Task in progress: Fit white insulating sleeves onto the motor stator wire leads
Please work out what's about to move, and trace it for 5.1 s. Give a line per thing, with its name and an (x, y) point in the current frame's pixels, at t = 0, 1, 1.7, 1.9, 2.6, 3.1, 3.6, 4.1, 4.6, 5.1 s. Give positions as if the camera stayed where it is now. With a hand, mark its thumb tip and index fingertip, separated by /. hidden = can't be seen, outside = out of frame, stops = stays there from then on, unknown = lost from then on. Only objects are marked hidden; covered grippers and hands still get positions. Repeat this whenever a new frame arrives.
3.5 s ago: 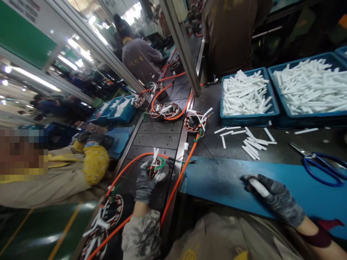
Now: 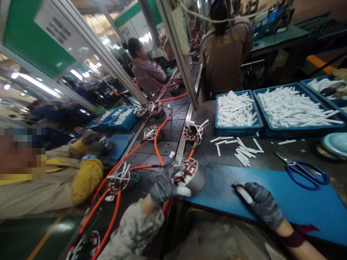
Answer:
motor stator with orange cable: hidden (223, 184) (223, 184) (223, 184) (229, 185) (225, 186) (214, 179) stops
white insulating sleeve: hidden hidden hidden hidden hidden hidden (241, 156) (248, 182) (235, 183) (233, 177)
right hand: (239, 190)/(233, 186) (230, 196)/(217, 185) (222, 187)/(219, 188) (221, 185)/(219, 186) (234, 187)/(233, 184) (240, 194)/(240, 183) (239, 161)/(240, 158) (248, 183)/(245, 177) (241, 186)/(232, 179) (230, 179)/(230, 181)

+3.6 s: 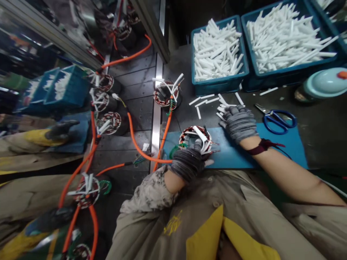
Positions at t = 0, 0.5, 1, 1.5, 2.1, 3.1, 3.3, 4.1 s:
white insulating sleeve: (222, 116) (228, 141) (216, 145) (214, 139) (214, 137) (217, 136) stops
white insulating sleeve: hidden (225, 123) (225, 123) (225, 123) (225, 123) (224, 124) (224, 125) (216, 147)
left hand: (210, 161)/(198, 142) (196, 163)/(196, 154) (196, 164)/(201, 155) (192, 152)/(198, 144) (196, 152)/(201, 143) (205, 159)/(202, 145) (204, 158)/(203, 147) (203, 156)/(207, 147)
right hand: (220, 121)/(221, 117) (228, 142)/(225, 137) (221, 146)/(213, 141) (210, 142)/(211, 142) (210, 138)/(217, 147) (224, 124)/(224, 122) (224, 124)/(223, 123) (218, 151)/(212, 149)

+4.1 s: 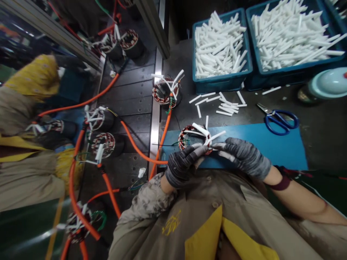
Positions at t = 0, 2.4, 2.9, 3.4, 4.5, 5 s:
motor stator with orange cable: (195, 142) (85, 136) (95, 144) stops
motor stator with orange cable: (104, 146) hidden (96, 171) (135, 166) (192, 151) (192, 153)
white insulating sleeve: (218, 135) (99, 120) (105, 129) stops
left hand: (203, 156)/(206, 147) (109, 146)/(78, 144) (116, 164)/(104, 162) (145, 170)/(138, 157) (140, 189)/(137, 182) (197, 153)/(194, 144)
right hand: (218, 151)/(212, 149) (232, 144)/(229, 141) (227, 144)/(223, 142) (224, 144)/(220, 142) (203, 155)/(198, 149) (202, 154)/(201, 151)

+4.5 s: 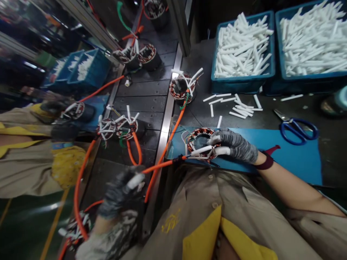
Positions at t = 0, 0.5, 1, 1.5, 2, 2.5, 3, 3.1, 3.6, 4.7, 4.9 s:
motor stator with orange cable: (203, 145) (207, 144) (203, 145) (204, 144) (205, 145) (200, 143) (203, 139) stops
white insulating sleeve: hidden hidden hidden hidden hidden (238, 115) (231, 124) (236, 133) (238, 142) (222, 140) (224, 140)
left hand: (148, 174)/(145, 168) (206, 149)/(204, 140) (200, 149)/(201, 148) (197, 148)/(202, 149) (214, 149)/(209, 143) (195, 158)/(199, 143) (207, 158)/(203, 128) (203, 158)/(200, 139) (197, 154)/(206, 145) (204, 154)/(209, 141) (203, 157)/(209, 141)
right hand: (212, 151)/(207, 146) (212, 150)/(211, 147) (210, 149)/(206, 143) (207, 145)/(206, 144) (216, 144)/(213, 141) (217, 144)/(216, 141) (227, 125)/(223, 122) (234, 133)/(231, 129) (235, 144)/(231, 140) (243, 131)/(237, 142) (224, 148)/(220, 145)

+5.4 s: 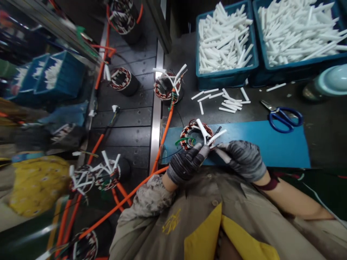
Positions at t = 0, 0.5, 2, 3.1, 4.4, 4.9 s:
motor stator with orange cable: (197, 138) (198, 138) (197, 138) (117, 142) (90, 162) (90, 162)
motor stator with orange cable: (123, 80) (123, 80) (123, 80) (123, 80) (116, 132) (190, 155)
white insulating sleeve: (217, 136) (219, 136) (219, 135) (124, 132) (95, 149) (95, 149)
white insulating sleeve: (227, 110) (225, 110) (214, 153) hidden hidden hidden
left hand: (203, 154)/(207, 148) (205, 155)/(206, 146) (202, 155)/(205, 143) (139, 142)/(129, 140) (138, 120)/(130, 117) (192, 150)/(196, 127)
right hand: (219, 151)/(217, 149) (224, 111)/(226, 110) (217, 141)/(212, 162) (239, 141)/(235, 137) (234, 139)/(229, 136) (203, 163)/(201, 146)

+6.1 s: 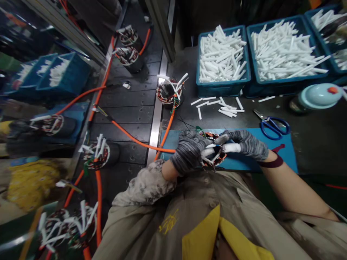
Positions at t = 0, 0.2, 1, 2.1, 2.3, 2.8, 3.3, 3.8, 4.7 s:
motor stator with orange cable: (211, 149) (211, 149) (216, 150) (199, 141) (198, 140) (197, 142) (199, 142) (199, 139) (200, 137)
white insulating sleeve: hidden hidden (226, 113) (232, 122) (237, 139) (216, 138) (220, 138) (221, 133) (221, 132)
white insulating sleeve: hidden hidden hidden (224, 115) (224, 115) (224, 115) (223, 117) (236, 144) (241, 144)
left hand: (213, 151)/(209, 144) (208, 153)/(207, 147) (227, 150)/(220, 140) (196, 160)/(203, 148) (197, 159)/(203, 147) (197, 157)/(202, 147) (204, 153)/(203, 144) (204, 155)/(209, 147) (205, 155)/(210, 147)
right hand: (219, 149)/(215, 145) (214, 151)/(212, 148) (231, 146)/(230, 142) (230, 122)/(229, 120) (231, 143)/(230, 139) (209, 141)/(212, 152) (222, 119)/(223, 117) (233, 147)/(229, 144) (237, 147)/(235, 143)

